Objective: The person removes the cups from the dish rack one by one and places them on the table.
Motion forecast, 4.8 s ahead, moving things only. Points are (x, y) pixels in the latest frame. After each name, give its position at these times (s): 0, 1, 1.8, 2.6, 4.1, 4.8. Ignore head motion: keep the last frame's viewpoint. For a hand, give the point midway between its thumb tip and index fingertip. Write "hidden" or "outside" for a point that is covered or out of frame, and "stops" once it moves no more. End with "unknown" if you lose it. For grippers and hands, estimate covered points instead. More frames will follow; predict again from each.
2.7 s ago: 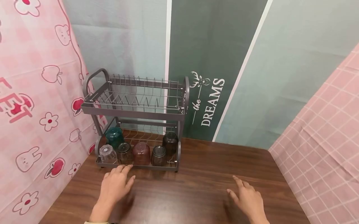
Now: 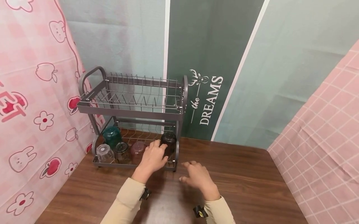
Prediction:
small smoky gray glass: hidden hidden (170, 162) (174, 164) (185, 166) (192, 163)
left hand: (169, 152) (169, 153) (172, 158) (171, 160) (171, 162) (170, 154)
right hand: (184, 174) (183, 170) (186, 171) (190, 167) (192, 166) (196, 163)

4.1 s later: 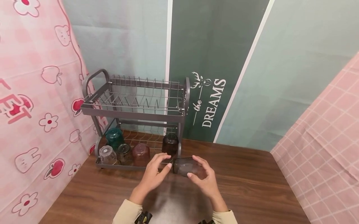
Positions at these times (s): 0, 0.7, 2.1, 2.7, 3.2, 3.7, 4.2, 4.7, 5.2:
small smoky gray glass: (187, 167) (194, 164) (195, 161) (193, 157) (194, 157) (194, 157) (193, 156) (195, 156) (197, 155)
left hand: (174, 163) (172, 155) (173, 146) (175, 142) (178, 141) (177, 141) (178, 141) (177, 141) (176, 144)
right hand: (195, 167) (198, 164) (196, 158) (195, 154) (196, 155) (195, 155) (195, 153) (197, 155) (197, 161)

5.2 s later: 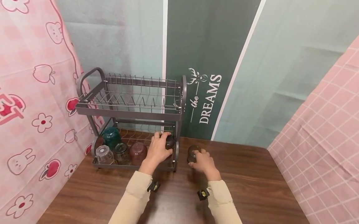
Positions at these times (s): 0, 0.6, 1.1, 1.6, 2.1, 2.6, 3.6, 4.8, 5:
tall dark brown glass: (169, 142) (168, 147) (166, 152) (165, 156) (168, 159) (173, 162) (178, 164) (195, 163) (199, 163)
left hand: (174, 143) (173, 147) (171, 152) (168, 154) (165, 155) (168, 158) (170, 162) (160, 156) (158, 156)
right hand: (195, 159) (196, 165) (195, 170) (191, 169) (191, 168) (192, 168) (191, 168) (203, 163) (205, 161)

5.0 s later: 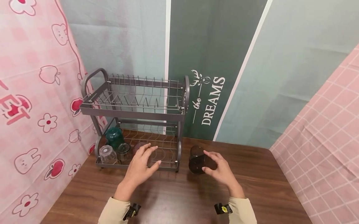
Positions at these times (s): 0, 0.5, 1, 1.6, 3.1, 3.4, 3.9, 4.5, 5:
tall dark brown glass: (201, 164) (206, 164) (209, 163) (210, 161) (209, 158) (209, 157) (209, 157) (209, 157) (212, 158)
pink translucent glass: (139, 149) (139, 149) (139, 149) (145, 154) (145, 152) (145, 151) (145, 149) (149, 153) (158, 158)
left hand: (161, 156) (158, 154) (154, 153) (151, 149) (148, 150) (148, 148) (149, 146) (154, 151) (162, 155)
right hand: (208, 162) (211, 161) (214, 160) (215, 156) (212, 153) (213, 151) (212, 152) (209, 159) (206, 165)

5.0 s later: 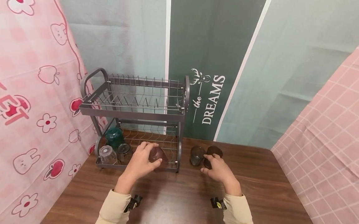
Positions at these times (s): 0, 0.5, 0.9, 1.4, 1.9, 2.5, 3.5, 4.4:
pink translucent glass: (158, 156) (161, 158) (165, 162) (171, 165) (176, 168) (179, 170) (191, 163) (202, 166)
left hand: (162, 154) (164, 156) (162, 157) (164, 160) (167, 163) (169, 164) (165, 162) (153, 158)
right hand: (207, 165) (199, 167) (194, 170) (192, 170) (193, 170) (191, 171) (204, 161) (214, 162)

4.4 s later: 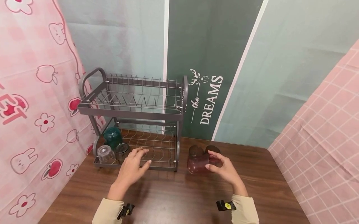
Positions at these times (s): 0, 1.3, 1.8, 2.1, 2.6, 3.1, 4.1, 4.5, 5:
pink translucent glass: (200, 164) (217, 168) (222, 166) (224, 164) (224, 162) (224, 159) stops
small smoky gray glass: (123, 152) (123, 152) (123, 152) (123, 152) (126, 150) (126, 150) (126, 149) (126, 147) (130, 148)
left hand: (151, 158) (136, 151) (131, 149) (129, 148) (129, 148) (129, 149) (128, 148) (128, 146) (132, 147)
right hand: (212, 161) (224, 162) (229, 161) (230, 159) (230, 158) (229, 156) (228, 153) (229, 150) (226, 154)

